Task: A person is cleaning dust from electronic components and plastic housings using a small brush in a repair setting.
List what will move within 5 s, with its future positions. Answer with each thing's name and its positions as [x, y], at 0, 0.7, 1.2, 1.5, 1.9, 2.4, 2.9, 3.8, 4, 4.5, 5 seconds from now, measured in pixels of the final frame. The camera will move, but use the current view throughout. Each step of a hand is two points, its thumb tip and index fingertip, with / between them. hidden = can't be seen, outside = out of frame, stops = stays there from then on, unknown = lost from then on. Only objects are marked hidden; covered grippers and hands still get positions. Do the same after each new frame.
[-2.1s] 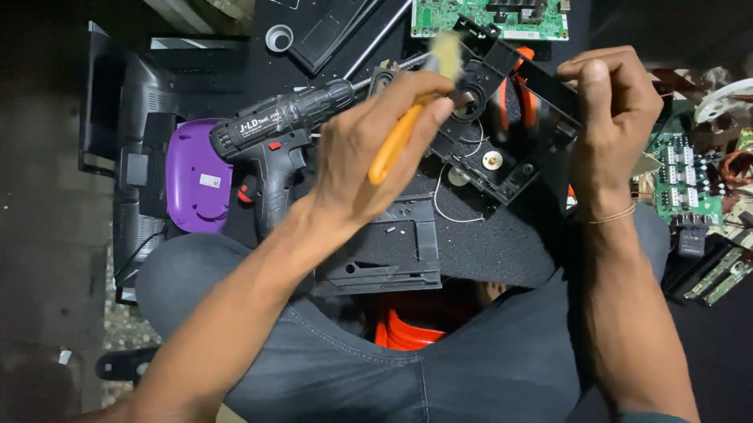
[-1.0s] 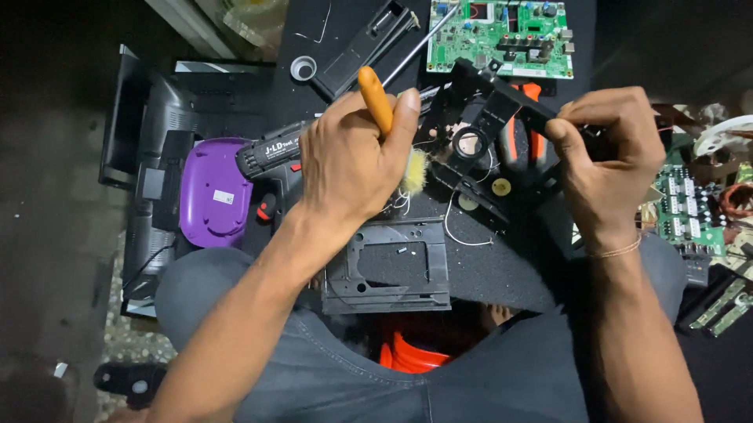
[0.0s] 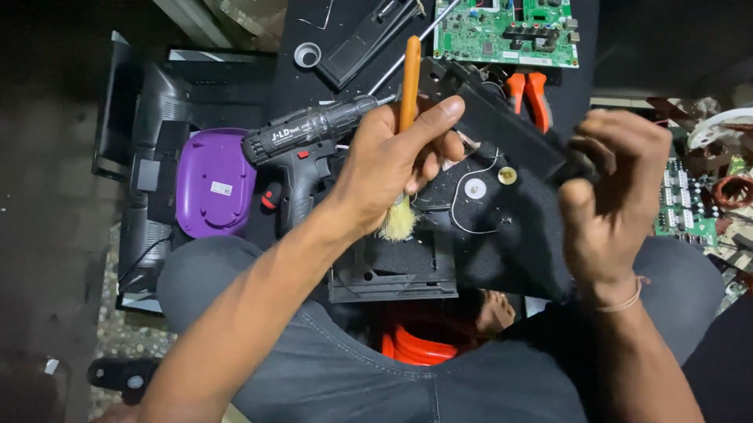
orange-handled brush: [406, 141] [406, 127] [396, 127] [381, 101] [389, 94] [405, 98] [459, 104] [502, 137] [495, 148] [460, 135] [493, 156]
black plastic drive chassis frame: [500, 127] [493, 151] [510, 146] [514, 143] [518, 132] [526, 124] [508, 139] [484, 141] [472, 142] [492, 136] [529, 125]
left hand: [459, 105]/[458, 153] [456, 115]/[441, 139] [435, 82]/[444, 87] [367, 50]/[419, 72] [392, 67]/[414, 99] [425, 75]/[430, 102] [504, 93]/[495, 67] [541, 144]/[528, 129] [533, 153]/[519, 149] [505, 126]/[475, 129] [518, 164]/[518, 156]
right hand: [575, 191]/[589, 131] [543, 124]/[524, 101] [534, 128]/[544, 102] [539, 122]/[554, 98] [543, 120]/[561, 125] [552, 121]/[576, 113] [583, 117]/[539, 109] [559, 121]/[519, 147] [543, 118]/[532, 148] [553, 123]/[538, 126] [604, 117]/[580, 121]

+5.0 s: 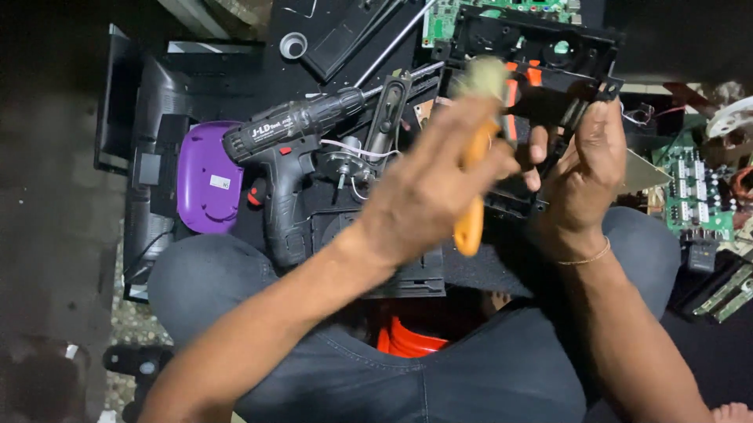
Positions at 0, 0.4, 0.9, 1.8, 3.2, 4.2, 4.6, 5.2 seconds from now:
orange-handled brush: [476, 150] [432, 137] [417, 132] [425, 147] [438, 172] [447, 143] [441, 163] [442, 157]
black plastic drive chassis frame: [520, 115] [506, 101] [517, 98] [523, 95] [520, 92] [520, 92] [517, 94] [515, 97]
left hand: [503, 158]/[503, 150] [461, 128]/[448, 128] [442, 129]/[432, 138] [449, 138]/[423, 161] [437, 178]/[452, 152] [453, 151]/[448, 130] [442, 166]/[444, 162] [442, 155]/[444, 158]
right hand: [600, 106]/[575, 110] [565, 114]/[562, 106] [591, 86]/[580, 90] [599, 76]/[578, 87] [594, 72]/[575, 91] [590, 75]/[573, 91] [585, 77]/[569, 95] [587, 79]/[567, 96]

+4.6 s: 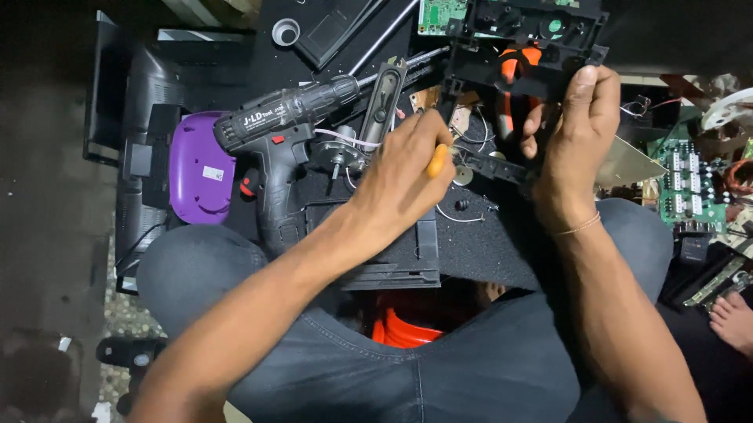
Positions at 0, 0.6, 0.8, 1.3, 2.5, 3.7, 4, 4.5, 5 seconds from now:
orange-handled brush: [440, 156] [441, 151] [454, 176] [457, 167] [451, 170] [453, 170] [458, 156] [449, 161] [402, 125]
left hand: [441, 159]/[443, 156] [441, 148]/[443, 152] [427, 152]/[447, 138] [441, 168]/[453, 130] [443, 179]/[454, 157] [437, 162]/[458, 150] [455, 162]/[449, 164] [447, 166]/[454, 151] [433, 140]/[437, 141]

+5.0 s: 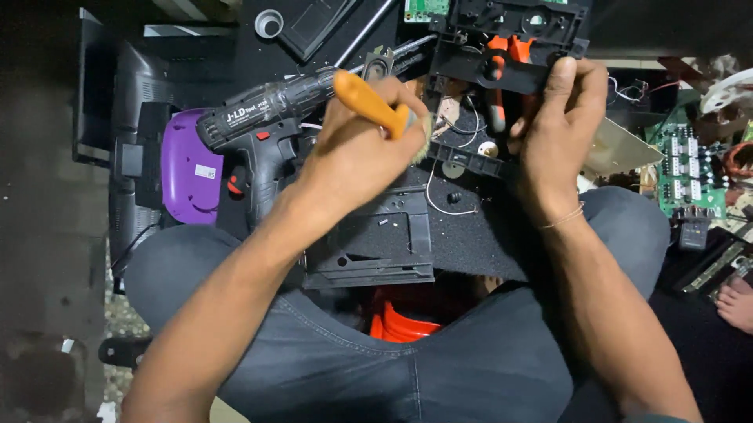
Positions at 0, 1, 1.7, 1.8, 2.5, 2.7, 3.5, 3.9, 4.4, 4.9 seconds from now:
orange-handled brush: [388, 118] [452, 165] [460, 148] [470, 165] [454, 161] [462, 170] [453, 147] [470, 164] [486, 176] [480, 159]
left hand: [420, 132]/[425, 133] [469, 164]/[472, 164] [453, 158]/[451, 159] [453, 174]/[466, 134] [468, 164]/[465, 169] [473, 176]/[472, 170] [474, 169]/[477, 166] [477, 179]/[479, 181] [460, 175]/[470, 159] [477, 173]/[479, 165]
right hand: [567, 61]/[554, 75] [569, 64]/[556, 78] [566, 65]/[553, 79] [566, 64]/[556, 73] [566, 66]/[555, 78] [566, 69]/[556, 80] [566, 70]/[558, 77] [564, 72]/[555, 78] [566, 76]/[558, 77] [560, 78]/[554, 78]

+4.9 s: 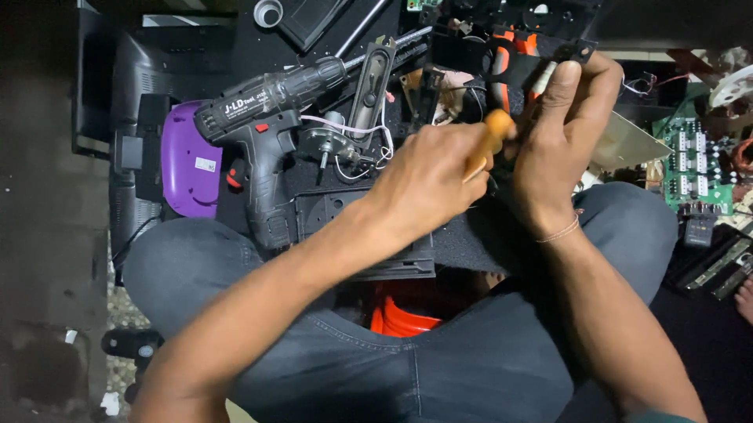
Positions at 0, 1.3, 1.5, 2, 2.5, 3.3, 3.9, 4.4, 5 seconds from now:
orange-handled brush: [484, 153] [467, 155] [476, 168] [493, 190] [490, 164] [493, 161] [424, 114] [475, 161] [515, 223]
left hand: [480, 168]/[482, 159] [481, 173]/[485, 180] [485, 168]/[484, 168] [471, 184]/[481, 165] [479, 171]/[471, 174] [480, 176]/[477, 170] [474, 129]/[460, 125] [491, 173]/[493, 170] [485, 179]/[508, 182]
right hand: [569, 69]/[562, 70] [571, 63]/[562, 70] [571, 59]/[562, 67] [573, 62]/[563, 69] [570, 59]/[560, 67] [571, 62]/[563, 70] [568, 53]/[557, 60] [568, 51]/[557, 60] [571, 59]/[559, 66]

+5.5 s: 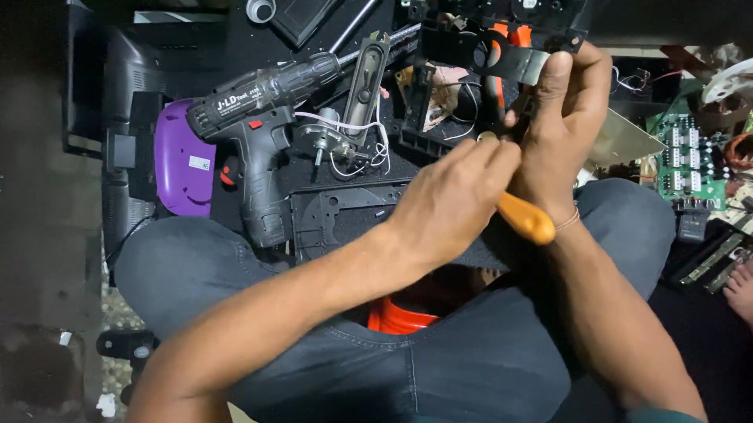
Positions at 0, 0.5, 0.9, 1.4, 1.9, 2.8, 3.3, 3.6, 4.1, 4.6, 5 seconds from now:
orange-handled brush: [506, 204] [489, 181] [443, 137] [377, 113] [427, 147] [442, 168] [441, 169] [416, 120] [408, 127] [428, 134] [424, 130]
black plastic drive chassis frame: [492, 71] [495, 71] [494, 63] [494, 64] [501, 64] [502, 66] [503, 69] stops
left hand: [479, 179]/[501, 175] [496, 187]/[495, 180] [485, 164]/[478, 162] [389, 128]/[390, 134] [419, 160]/[427, 137] [412, 143]/[427, 134] [418, 138]/[424, 139] [422, 150]/[434, 149] [418, 139]/[420, 139] [435, 142]/[440, 138] [436, 145]/[440, 134]
right hand: [563, 59]/[555, 57] [566, 58]/[556, 59] [568, 48]/[557, 53] [565, 39]/[555, 50] [569, 41]/[559, 54] [569, 43]/[558, 55] [570, 47]/[560, 58] stops

